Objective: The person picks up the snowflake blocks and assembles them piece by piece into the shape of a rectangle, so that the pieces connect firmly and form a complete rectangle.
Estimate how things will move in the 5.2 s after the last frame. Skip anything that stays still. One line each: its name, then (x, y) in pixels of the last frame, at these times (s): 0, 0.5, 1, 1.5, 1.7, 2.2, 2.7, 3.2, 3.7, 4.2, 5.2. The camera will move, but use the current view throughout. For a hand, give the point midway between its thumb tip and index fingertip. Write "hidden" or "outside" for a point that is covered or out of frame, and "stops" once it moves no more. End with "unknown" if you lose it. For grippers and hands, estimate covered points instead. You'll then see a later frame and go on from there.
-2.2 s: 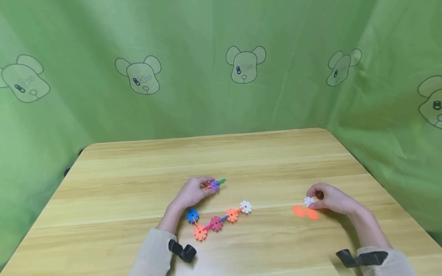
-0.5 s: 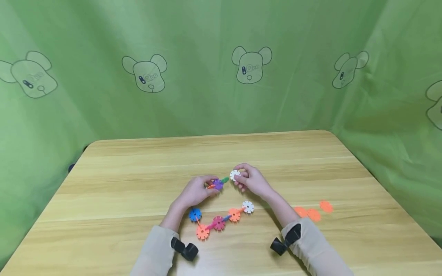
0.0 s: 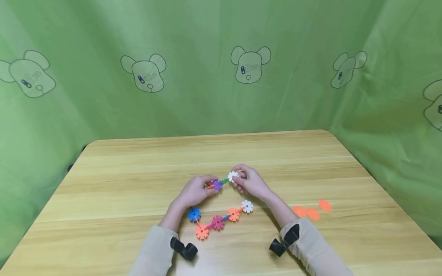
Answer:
multicolored snowflake block assembly: (195, 215) (194, 214) (196, 215) (195, 217) (196, 218) (198, 225) (206, 237) (214, 237) (219, 233) (223, 230) (225, 230)
white snowflake block: (233, 176) (232, 177) (232, 177) (230, 179) (231, 179) (223, 178) (216, 181) (211, 180) stops
orange snowflake block: (299, 211) (299, 211) (299, 211) (299, 211) (299, 211) (299, 211) (299, 211) (299, 211) (299, 211) (300, 210) (258, 181)
left hand: (229, 183) (229, 183) (230, 184) (230, 184) (229, 184) (229, 182) (227, 180) (223, 181) stops
right hand: (242, 175) (242, 175) (241, 176) (240, 177) (240, 176) (236, 176) (230, 177) (256, 176) (295, 189) (306, 208) (269, 178)

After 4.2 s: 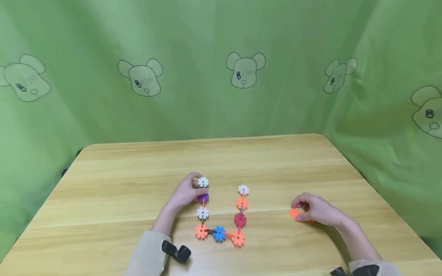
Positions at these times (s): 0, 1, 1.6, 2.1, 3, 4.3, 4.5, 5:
orange snowflake block: (295, 213) (254, 184) (222, 180) (216, 184) stops
right hand: (302, 211) (265, 181) (233, 179) (228, 181) (226, 184) (275, 184) (292, 188) (315, 210)

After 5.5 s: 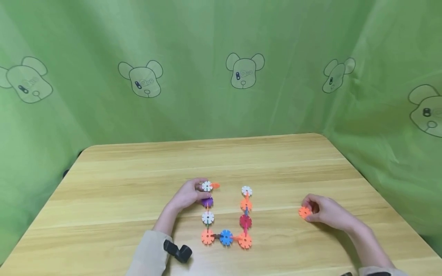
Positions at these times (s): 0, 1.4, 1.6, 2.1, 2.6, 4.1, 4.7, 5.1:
orange snowflake block: (305, 212) (233, 179) (227, 180) (223, 184) (223, 183) (217, 184) stops
right hand: (312, 212) (241, 177) (236, 178) (233, 181) (232, 181) (241, 178) (294, 183) (312, 193)

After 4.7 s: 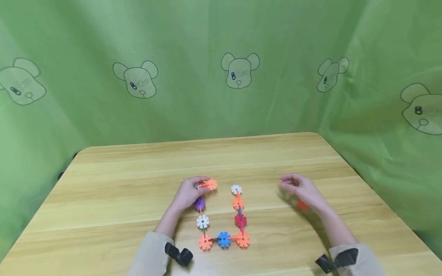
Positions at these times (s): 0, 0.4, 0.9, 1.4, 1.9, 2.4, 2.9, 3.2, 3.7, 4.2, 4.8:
orange snowflake block: (303, 205) (303, 205) (302, 204) (288, 198) (258, 184) (233, 179) (223, 182) stops
right hand: (290, 181) (308, 192) (310, 205) (296, 194) (267, 182) (244, 178) (235, 182) (233, 183) (233, 184) (232, 184) (243, 190)

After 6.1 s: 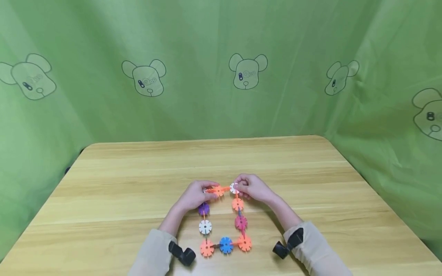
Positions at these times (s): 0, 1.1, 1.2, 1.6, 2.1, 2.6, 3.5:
multicolored snowflake block assembly: (226, 245) (221, 246) (221, 246) (221, 246) (221, 243) (224, 223) (237, 190)
white snowflake block: (204, 192) (203, 191) (203, 191) (202, 191) (201, 190) (190, 182) hidden
orange snowflake block: (211, 191) (209, 190) (209, 190) (208, 190) (207, 189) (196, 179) hidden
orange snowflake block: (219, 191) (217, 190) (216, 190) (216, 190) (215, 188) (204, 176) (194, 173)
orange snowflake block: (227, 189) (225, 189) (225, 189) (224, 189) (223, 187) (211, 172) (197, 169)
left hand: (230, 190) (228, 189) (228, 189) (228, 189) (225, 186) (214, 175) (205, 173)
right hand: (244, 186) (242, 187) (242, 187) (242, 187) (243, 186) (240, 199) (249, 175)

